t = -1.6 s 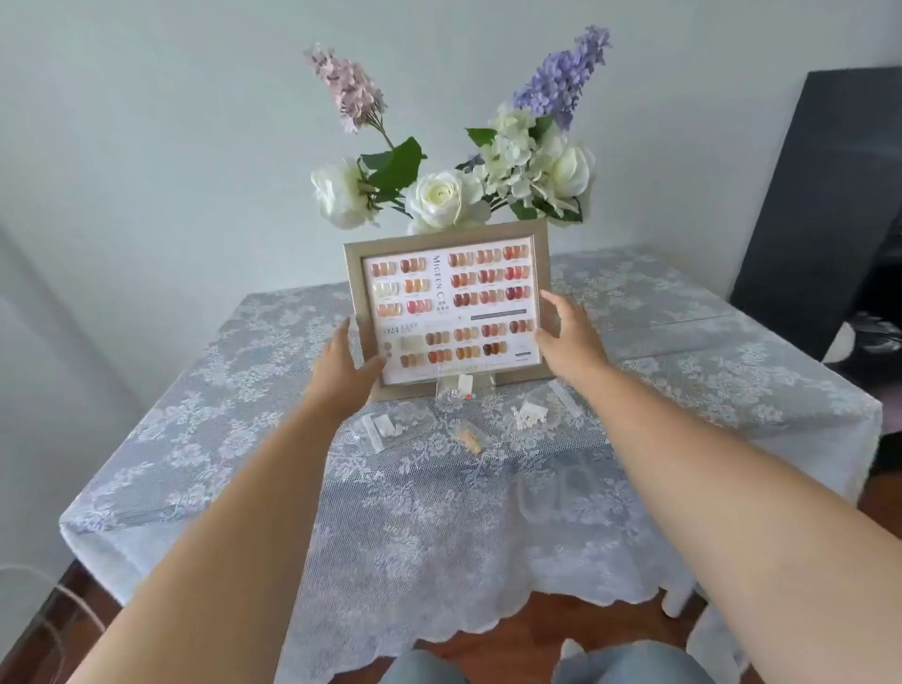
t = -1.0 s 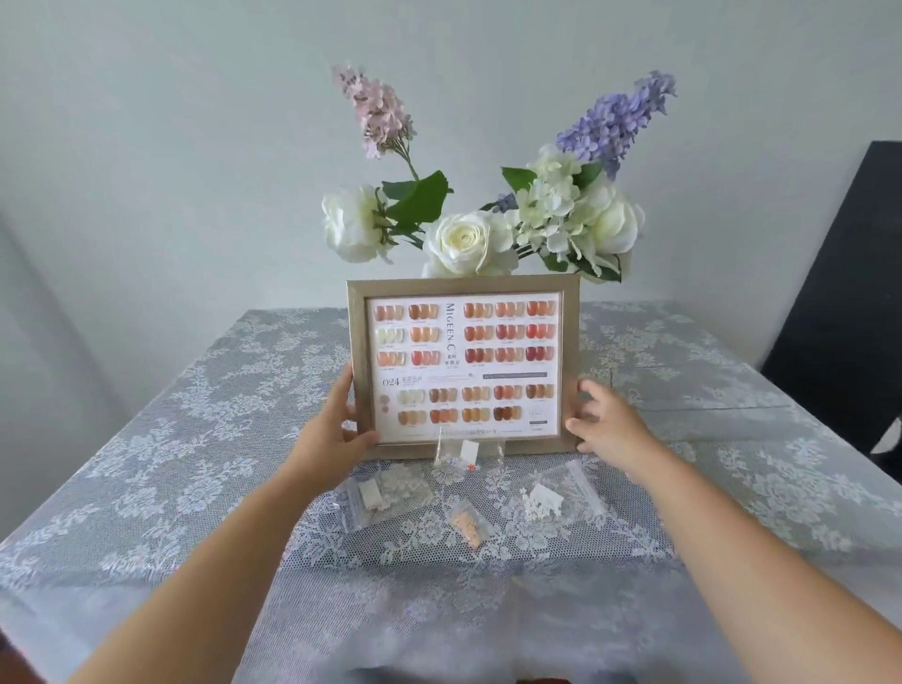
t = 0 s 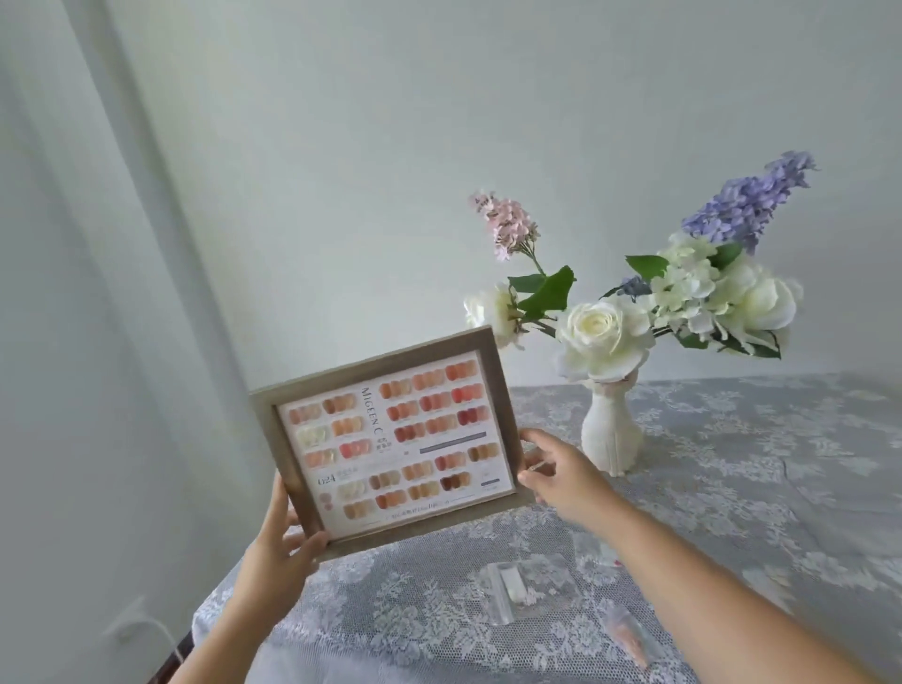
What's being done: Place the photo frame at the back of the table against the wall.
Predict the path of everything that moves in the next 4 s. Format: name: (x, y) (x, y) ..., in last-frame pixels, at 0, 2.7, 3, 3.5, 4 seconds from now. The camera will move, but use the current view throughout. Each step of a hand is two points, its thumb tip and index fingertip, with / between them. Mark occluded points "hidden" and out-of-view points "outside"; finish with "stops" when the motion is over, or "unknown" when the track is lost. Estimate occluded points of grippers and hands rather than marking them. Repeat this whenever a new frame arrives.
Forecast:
gold photo frame with nail color chart: (393, 444) (451, 366) (452, 371) (447, 365) (443, 370)
left hand: (319, 533)/(286, 465) (392, 398)/(380, 364) (392, 404)/(381, 369) (393, 395)/(377, 367) (454, 464)/(465, 445)

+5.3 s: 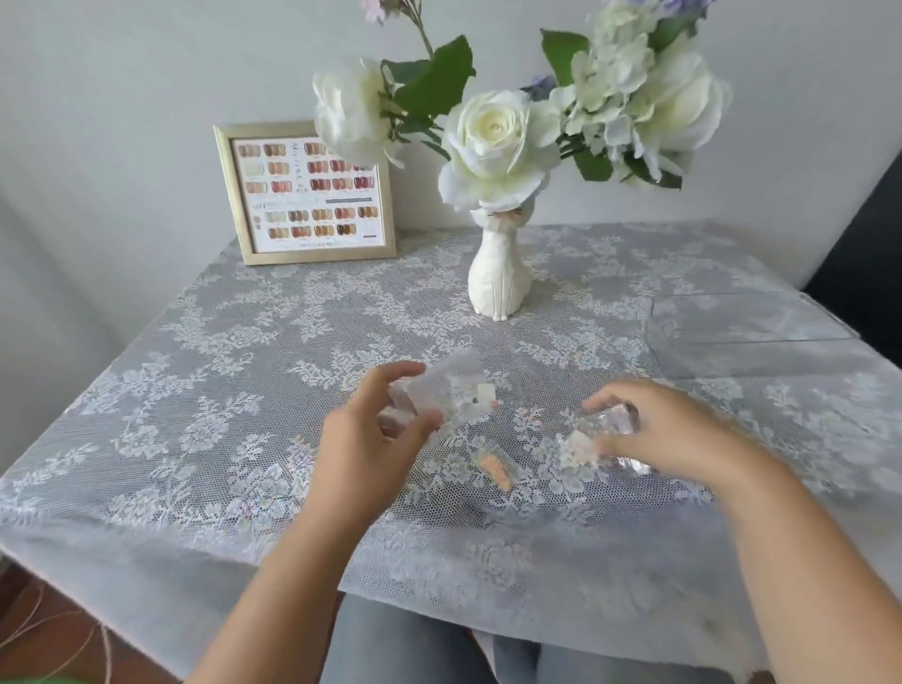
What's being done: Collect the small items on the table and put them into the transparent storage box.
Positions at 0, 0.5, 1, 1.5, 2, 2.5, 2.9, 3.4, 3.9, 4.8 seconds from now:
clear zip bag with white label: (440, 391) (674, 346) (757, 311) (723, 349) (719, 351) (719, 351) (719, 351) (719, 351) hidden hidden
clear zip bag of white pieces: (598, 440) (757, 423) (815, 298) (756, 348) (763, 346) (770, 344) (770, 344) (770, 344) hidden hidden
small bag of orange nail tips: (492, 467) (492, 467) (492, 467) (492, 467) (492, 467) (492, 467) (470, 447) (457, 437) (626, 370) (802, 320)
small clear bag with label and red bead: (486, 396) (486, 396) (486, 396) (486, 396) (486, 396) (486, 396) (481, 393) (485, 384) (716, 322) (769, 331)
left hand: (440, 415)/(427, 371) (639, 361)/(657, 322) (722, 305)/(735, 284) (681, 321)/(694, 313) (644, 367)/(644, 342) (538, 482)/(517, 443) (488, 452)/(485, 434) (471, 436)/(477, 431) (635, 377)/(620, 381) (714, 314)/(723, 314)
right hand: (586, 448)/(579, 409) (789, 421)/(776, 415) (883, 296)/(856, 279) (788, 312)/(756, 319) (769, 320)/(744, 301) (551, 376)/(536, 353) (486, 402)/(486, 369) (494, 411)/(493, 381) (732, 328)/(721, 323) (801, 317)/(764, 312)

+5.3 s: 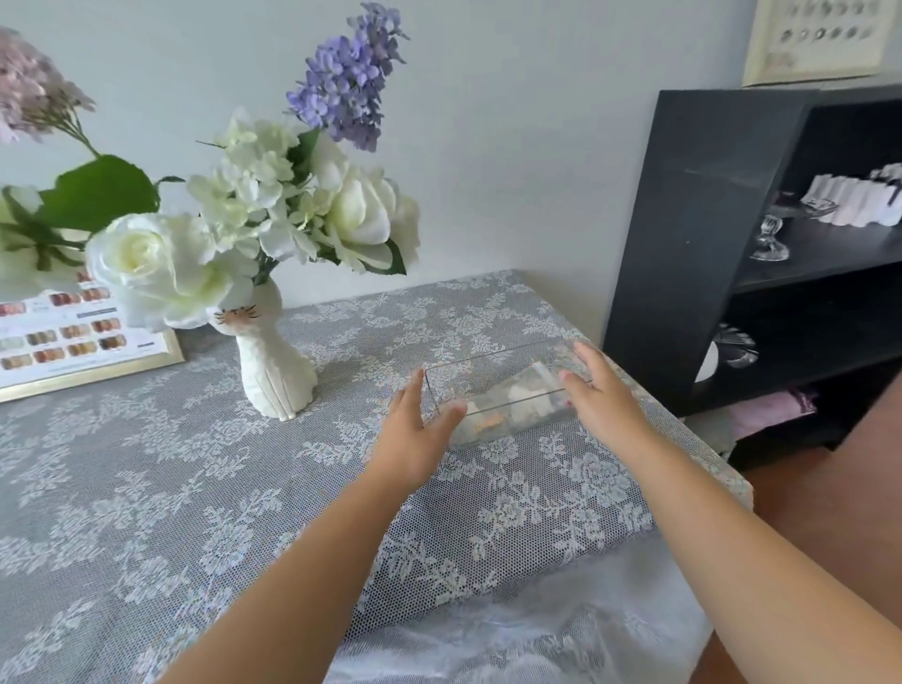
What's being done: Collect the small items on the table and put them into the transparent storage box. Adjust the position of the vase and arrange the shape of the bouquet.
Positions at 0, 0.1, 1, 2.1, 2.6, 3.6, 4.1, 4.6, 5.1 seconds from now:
transparent storage box: (505, 394) (506, 392) (526, 385) (507, 388) stops
white cat-shaped vase: (273, 362) (273, 362) (273, 362) (273, 362) (273, 362) (256, 368) (258, 325) (262, 297) (244, 291)
white hydrangea stem: (257, 190) (257, 190) (257, 190) (257, 190) (257, 190) (281, 189) (287, 166) (299, 161) (288, 161)
white rose: (28, 247) (28, 247) (28, 247) (28, 247) (28, 247) outside (55, 211) (86, 192) (71, 177)
open white rose: (158, 268) (158, 268) (158, 268) (158, 268) (158, 268) (158, 261) (188, 228) (202, 208) (175, 198)
white rose with greenish base: (362, 209) (362, 209) (362, 209) (362, 209) (362, 209) (367, 197) (360, 181) (359, 173) (345, 170)
purple lilac stem: (345, 82) (345, 82) (345, 82) (345, 82) (345, 82) (320, 101) (315, 77) (311, 82) (288, 63)
left hand: (465, 400)/(422, 364) (475, 403)/(427, 367) (456, 396)/(423, 363) (241, 463)/(252, 424) (241, 464)/(252, 427) (263, 393)/(247, 347) (270, 348)/(257, 310) (276, 325)/(260, 295) (240, 305)/(220, 280)
right hand: (562, 369)/(568, 340) (567, 368)/(572, 340) (585, 356)/(590, 325) (323, 428)/(315, 408) (319, 431)/(312, 400) (272, 379)/(287, 338) (280, 333)/(294, 300) (290, 314)/(302, 285) (298, 303)/(310, 271)

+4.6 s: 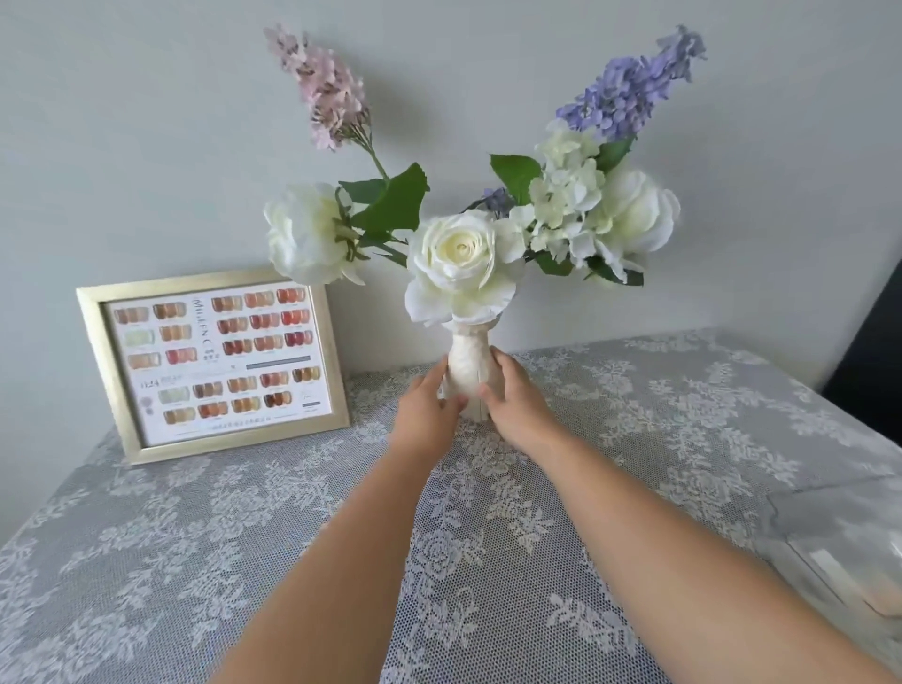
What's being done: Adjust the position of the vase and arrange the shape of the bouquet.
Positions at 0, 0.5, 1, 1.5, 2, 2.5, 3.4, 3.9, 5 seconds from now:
white hydrangea stem: (564, 197) (562, 199) (562, 199) (541, 162) (542, 179) (507, 166) (571, 126) (542, 140) (568, 164)
white rose: (307, 234) (312, 219) (312, 219) (384, 159) (423, 114) (424, 110) (465, 174) (458, 168) (469, 167)
open white rose: (462, 264) (473, 241) stops
purple lilac stem: (630, 89) (663, 39) stops
left hand: (463, 393)/(442, 352) (434, 370)/(407, 336) (372, 262)/(357, 258) (413, 217)/(349, 198) (454, 173)/(383, 87) (453, 177)/(421, 107) (499, 270)/(454, 174) (426, 260)/(450, 159) (431, 281)/(445, 151)
right hand: (482, 381)/(492, 343) (504, 373)/(519, 331) (532, 269)/(532, 262) (504, 222)/(505, 229) (508, 242)/(511, 232) (506, 215)/(505, 210) (541, 178)/(538, 183) (527, 197)/(536, 199) (540, 223)/(568, 198)

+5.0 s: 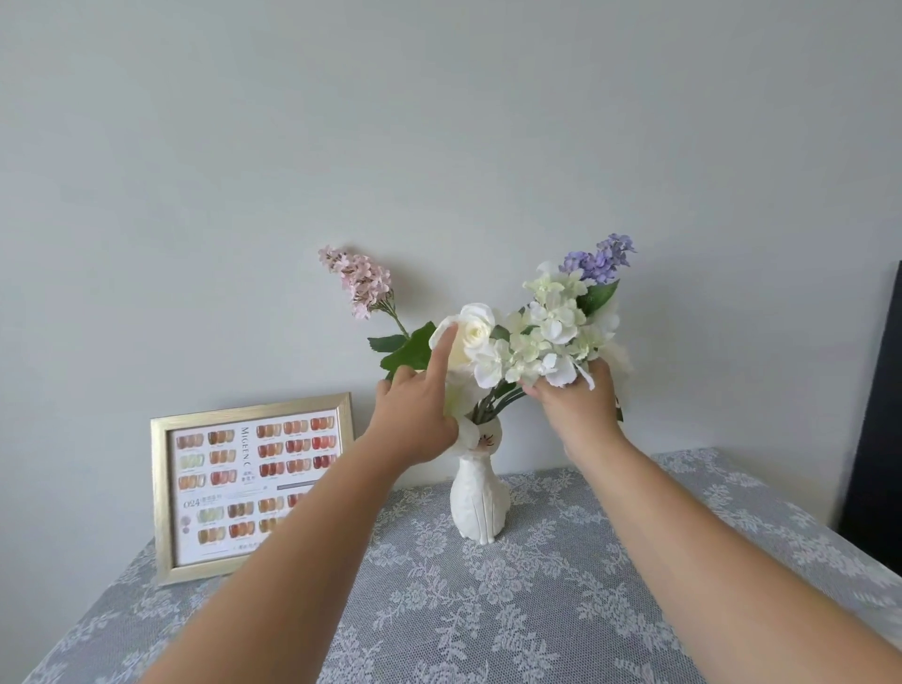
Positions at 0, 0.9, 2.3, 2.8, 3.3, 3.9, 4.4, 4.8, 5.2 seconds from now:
white hydrangea stem: (543, 331) (557, 329) (540, 325) (511, 288) (443, 342) (421, 376) (437, 368) stops
white rose: (468, 336) (425, 421) hidden hidden hidden (401, 401) (399, 393) stops
open white rose: (463, 408) (463, 408) (506, 417) (490, 404) (482, 416) (482, 416) (482, 416) (482, 416) (504, 393)
white rose with greenish base: (597, 361) (597, 361) (597, 361) (597, 361) (597, 361) (597, 361) (592, 369) (589, 374) (550, 310)
left hand: (440, 418)/(451, 323) (431, 393)/(424, 317) (495, 418)/(472, 392) (480, 410)/(459, 374) (456, 401)/(435, 405) (462, 413)/(382, 367) (475, 423)/(443, 379) (518, 459)/(517, 393) (467, 442)/(500, 398)
right hand: (524, 374)/(545, 355) (529, 366)/(532, 368) (535, 360)/(527, 357) (507, 338)/(506, 330) (452, 372)/(464, 375) (451, 366)/(428, 343) (487, 342)/(480, 313) (569, 415)/(578, 348) (534, 334)/(544, 287)

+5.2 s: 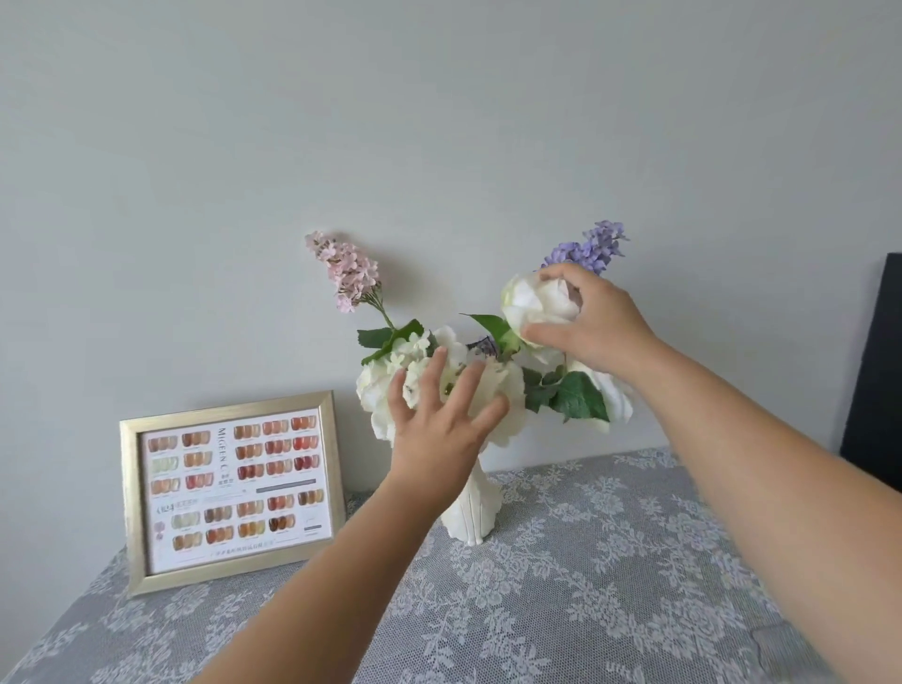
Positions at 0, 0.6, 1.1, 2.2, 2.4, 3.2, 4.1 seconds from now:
open white rose: (490, 395) (462, 370) (450, 365) (445, 366) (444, 364) (434, 349) (455, 338)
white rose with greenish base: (540, 305) (554, 296) (588, 256) (521, 331) (502, 369) (467, 404) (435, 403)
left hand: (454, 442)/(488, 396) (447, 377)/(433, 365) (438, 374)/(425, 363) (437, 375)/(422, 365) (431, 378)/(416, 374) (425, 359)/(408, 365) (404, 371)/(414, 341)
right hand: (523, 330)/(533, 280) (536, 322)/(538, 274) (564, 276)/(581, 229) (506, 361)/(508, 310) (487, 395)/(490, 349) (492, 423)/(451, 388) (446, 399)/(440, 383)

